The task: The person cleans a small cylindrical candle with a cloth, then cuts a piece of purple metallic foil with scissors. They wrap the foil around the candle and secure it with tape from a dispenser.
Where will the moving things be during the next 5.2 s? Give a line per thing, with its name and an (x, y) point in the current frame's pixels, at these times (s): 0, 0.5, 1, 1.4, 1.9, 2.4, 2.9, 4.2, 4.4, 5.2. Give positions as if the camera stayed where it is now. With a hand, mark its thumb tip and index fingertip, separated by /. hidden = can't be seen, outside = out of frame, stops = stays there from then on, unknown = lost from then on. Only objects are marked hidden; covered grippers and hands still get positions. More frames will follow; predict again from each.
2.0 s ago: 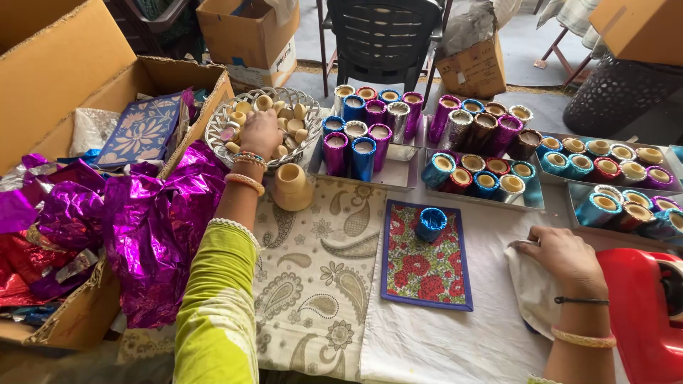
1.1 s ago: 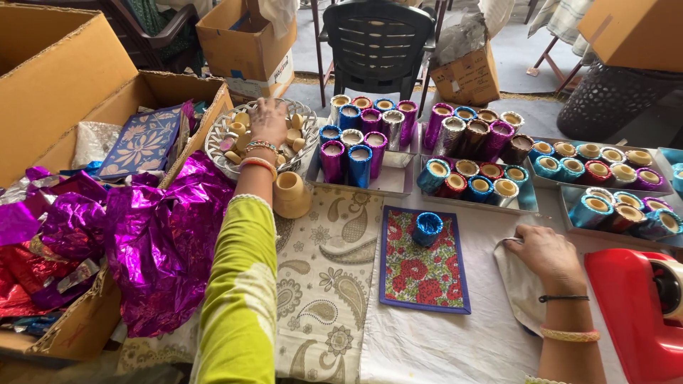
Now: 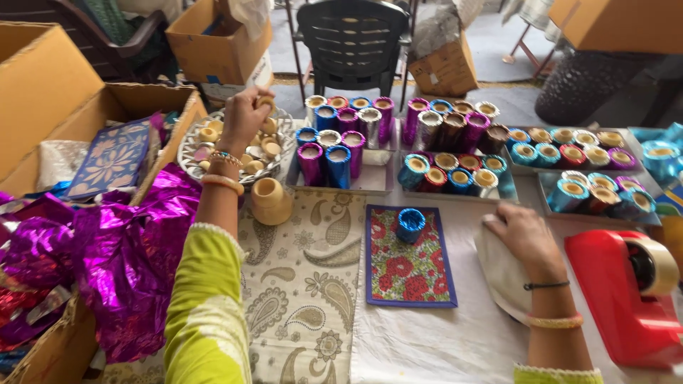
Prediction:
off-white cleaning cloth: (499, 272) (450, 243) (442, 253) (504, 237) (465, 249) (510, 244) stops
small round beige tealight: (265, 102) (425, 215) (426, 210) (420, 211) (420, 219) (418, 218) (417, 223) (422, 220) (423, 217) (431, 206)
short blue foil-wrapped candle: (410, 225) (410, 225) (410, 225) (410, 225) (415, 229) (415, 230) (414, 232) (417, 226) (419, 223) (424, 214)
left hand: (273, 103)/(270, 101) (431, 230)/(441, 202) (434, 226)/(434, 199) (423, 228)/(429, 203) (420, 233)/(429, 212) (418, 234)/(427, 208) (413, 226)/(414, 219) (421, 243)/(428, 201) (425, 241)/(427, 198) (430, 233)/(429, 204)
right hand: (485, 219)/(498, 218) (451, 210)/(460, 206) (438, 220)/(435, 208) (524, 204)/(525, 213) (462, 214)/(455, 211) (430, 228)/(427, 218) (430, 227)/(424, 217) (428, 248)/(432, 219) (428, 242)/(435, 220) (425, 237)/(439, 218)

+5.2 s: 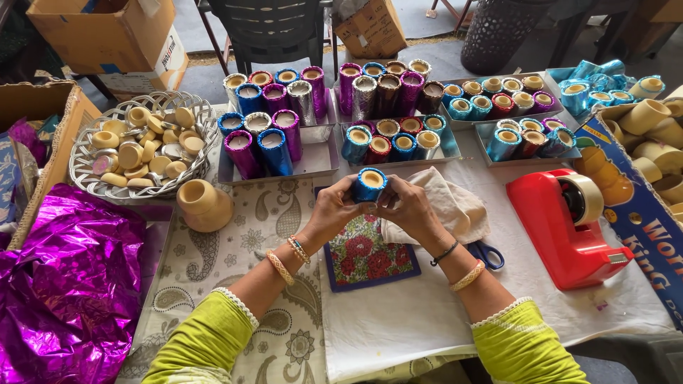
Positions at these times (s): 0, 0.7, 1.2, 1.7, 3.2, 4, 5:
off-white cleaning cloth: (448, 205) (448, 205) (449, 206) (434, 211) (504, 205) stops
small round beige tealight: (371, 178) (370, 178) (370, 180) (363, 179) (377, 187) (341, 162) (319, 149)
short blue foil-wrapped candle: (368, 186) (370, 188) (369, 189) (361, 185) (369, 191) (338, 167) (320, 154)
left hand: (374, 207)/(370, 176) (371, 209)/(374, 187) (372, 209)/(371, 186) (365, 207)/(362, 181) (379, 209)/(363, 172) (355, 180)/(338, 153) (325, 166)/(309, 143)
right hand: (370, 210)/(381, 189) (376, 214)/(387, 183) (370, 204)/(381, 174) (431, 199)/(425, 186) (370, 207)/(377, 174) (420, 171)/(397, 165) (426, 169)/(400, 165)

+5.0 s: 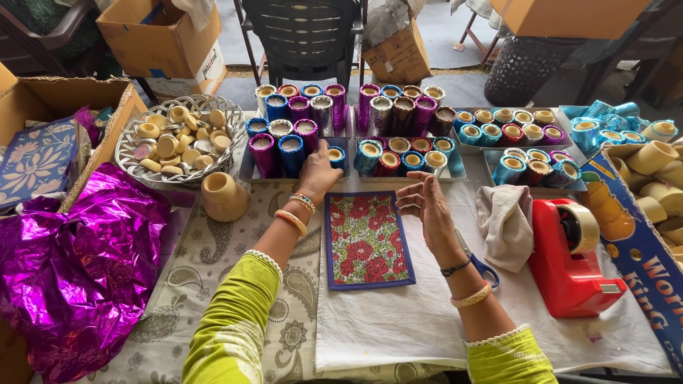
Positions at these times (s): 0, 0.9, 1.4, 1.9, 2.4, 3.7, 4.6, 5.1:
small cream cylindrical candle: hidden hidden hidden hidden hidden outside (672, 165) (548, 142)
left hand: (339, 171)/(327, 149) (334, 170)/(319, 141) (373, 253)/(380, 227) (372, 256)/(381, 225) (373, 257)/(378, 228) (374, 258)/(381, 228) (375, 254)/(382, 226) (373, 249)/(383, 223)
right hand: (432, 180)/(409, 176) (433, 179)/(410, 176) (423, 185)/(429, 173) outside outside outside (647, 170)/(672, 151) (558, 141)/(575, 142)

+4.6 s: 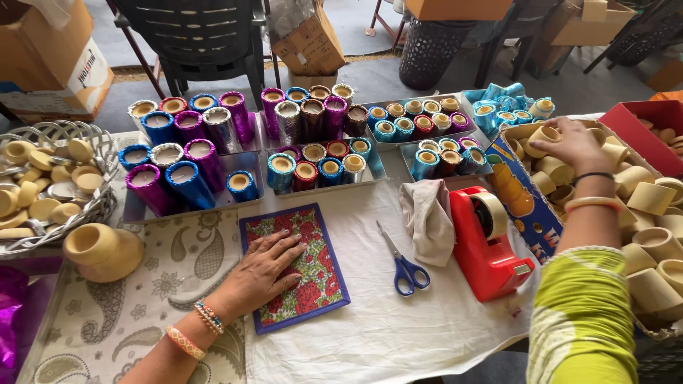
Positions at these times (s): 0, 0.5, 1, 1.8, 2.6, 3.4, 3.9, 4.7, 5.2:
off-white cleaning cloth: (428, 220) (428, 220) (428, 220) (244, 246) (267, 258) (288, 261) (237, 249) (300, 304) (388, 231)
small cream cylindrical candle: (547, 137) (446, 133) (281, 251) (262, 250) (257, 243) (251, 244) (263, 253) (283, 267) (278, 263)
left hand: (299, 277)/(303, 244) (297, 272)/(302, 242) (301, 269)/(292, 236) (285, 259)/(274, 232) (275, 261)/(267, 237) (256, 238)/(251, 216) (296, 263)/(291, 241) (299, 279)/(282, 242) (298, 277)/(279, 242)
right hand: (530, 144)/(546, 124) (454, 132)/(469, 131) (311, 218)/(321, 203) (262, 251)/(252, 241) (270, 254)/(262, 245) (293, 236)/(283, 227) (262, 256)/(242, 234) (279, 263)/(274, 244) (345, 208)/(361, 210)

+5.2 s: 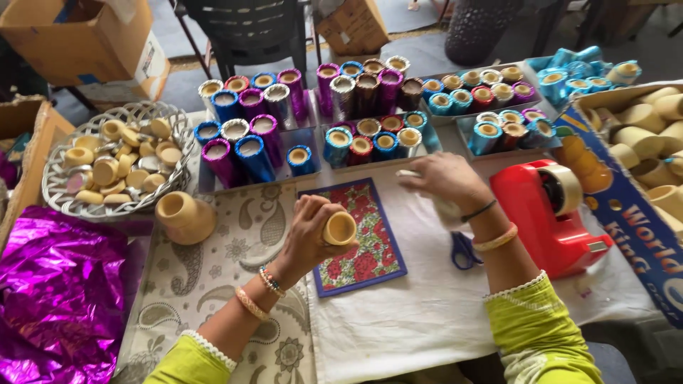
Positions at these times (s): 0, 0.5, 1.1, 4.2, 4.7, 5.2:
off-white cleaning cloth: (446, 205) (494, 220) (475, 217) (464, 192) stops
small cream cylindrical candle: (339, 229) (389, 211) (405, 196) stops
large purple metallic foil sheet: (59, 299) (59, 299) (59, 299) (59, 299) (59, 299) outside
left hand: (358, 244)/(341, 210) (400, 233)/(398, 196) (390, 221)/(396, 178) outside outside (89, 214)/(65, 199)
right hand: (400, 182)/(416, 185) (443, 210)/(442, 200) (427, 187)/(435, 193) unknown

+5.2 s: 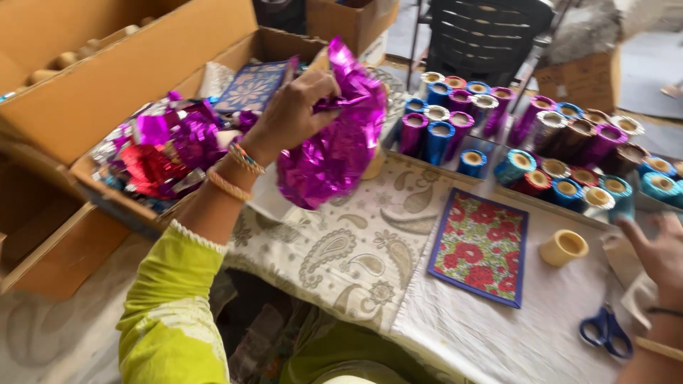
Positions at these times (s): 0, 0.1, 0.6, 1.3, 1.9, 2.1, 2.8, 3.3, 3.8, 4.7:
large purple metallic foil sheet: (336, 130) (384, 119) (547, 159) (537, 203) (526, 279) (545, 264) (524, 215) (531, 200) (519, 173) (519, 158)
left hand: (337, 117)/(335, 100) (376, 122)/(373, 105) (499, 145)/(505, 135) (499, 202)/(519, 174) (523, 254)/(528, 240) (507, 236)/(518, 220) (475, 152)/(477, 149) (477, 141)/(490, 104) (459, 141)/(477, 87) (446, 134)/(467, 107)
right hand: (616, 221)/(647, 225) (609, 216)/(612, 213) (566, 202)/(567, 187) (632, 203)/(630, 184) (556, 264)/(545, 237) (568, 239)/(563, 230) (638, 212)/(654, 199) (674, 209)/outside (585, 221)/(630, 170) (623, 207)/(634, 184)

